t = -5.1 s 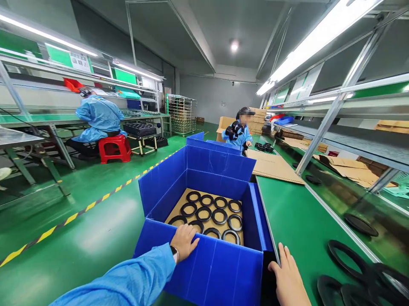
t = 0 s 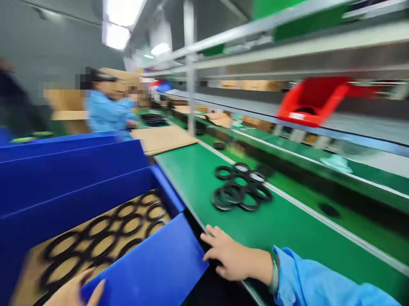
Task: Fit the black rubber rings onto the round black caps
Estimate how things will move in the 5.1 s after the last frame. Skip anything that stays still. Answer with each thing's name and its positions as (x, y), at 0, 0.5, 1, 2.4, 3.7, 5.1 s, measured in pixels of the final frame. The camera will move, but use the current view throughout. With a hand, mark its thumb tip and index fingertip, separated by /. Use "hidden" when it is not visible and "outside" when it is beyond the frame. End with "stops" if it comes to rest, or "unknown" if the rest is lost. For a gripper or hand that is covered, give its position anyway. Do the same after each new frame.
black rubber ring: (257, 177) (257, 177) (260, 175) (354, 276) (338, 254) (359, 258)
round black cap: (329, 210) (329, 210) (326, 205) (357, 251) (363, 254) (367, 258)
right hand: (220, 266)/(205, 259) outside/(346, 305) (333, 207)/(326, 201) (353, 251)/(350, 245) (358, 263)/(347, 262) (341, 251)/(351, 256)

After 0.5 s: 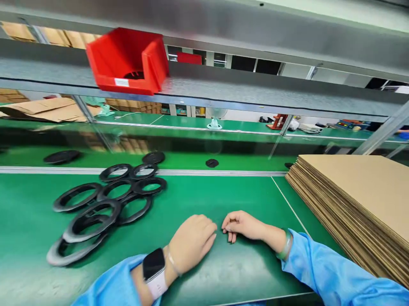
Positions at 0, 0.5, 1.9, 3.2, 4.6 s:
black rubber ring: (144, 172) (145, 174) (221, 208) (213, 200) (216, 197)
round black cap: (212, 162) (209, 165) (225, 186) (217, 192) (217, 194)
left hand: (212, 234)/(214, 235) (156, 176)/(153, 169) (214, 202)/(215, 204) (219, 213)/(207, 206) (211, 205)/(204, 200)
right hand: (222, 230)/(221, 232) (211, 164)/(207, 162) (225, 186)/(222, 184) (219, 199)/(216, 203) (215, 196)/(219, 195)

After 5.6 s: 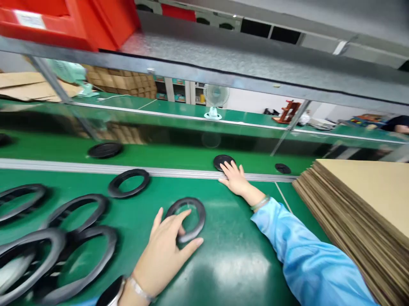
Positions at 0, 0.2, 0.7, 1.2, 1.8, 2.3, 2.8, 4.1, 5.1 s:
black rubber ring: (185, 219) (177, 233) (201, 228) (191, 218) (189, 217) (189, 217) (189, 218) stops
round black cap: (283, 168) (283, 168) (268, 168) (247, 166) (192, 214) (192, 215) stops
left hand: (198, 238)/(189, 212) (200, 250)/(192, 230) (198, 241)/(202, 236) (195, 238)/(183, 226) (196, 235)/(184, 216) (196, 235)/(184, 216) (195, 237)/(184, 219) (195, 239)/(182, 223) (196, 238)/(184, 222)
right hand: (220, 176)/(220, 163) (225, 170)/(226, 160) (271, 167)/(272, 165) (250, 164)/(251, 163) (195, 220)/(194, 219) stops

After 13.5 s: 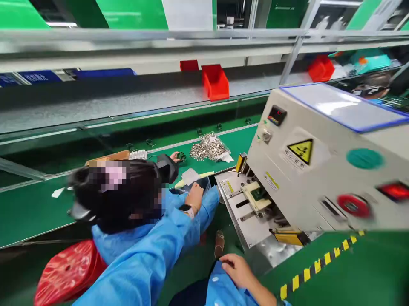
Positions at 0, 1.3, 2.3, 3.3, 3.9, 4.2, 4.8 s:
small stack of thin gray plates: hidden (198, 170) (194, 174) (194, 174) (192, 173) (190, 174) (191, 177)
left hand: (205, 193)/(205, 190) (201, 174)/(195, 165) (199, 180)/(190, 168) (199, 178)/(190, 167) (196, 175)/(188, 166) (193, 177)/(185, 166) (193, 184)/(187, 170)
right hand: (224, 264)/(219, 260) (200, 167)/(201, 169) (206, 164)/(206, 167) (203, 166)/(203, 170) (203, 174)/(203, 175) (202, 174)/(201, 174) (190, 172)/(191, 177)

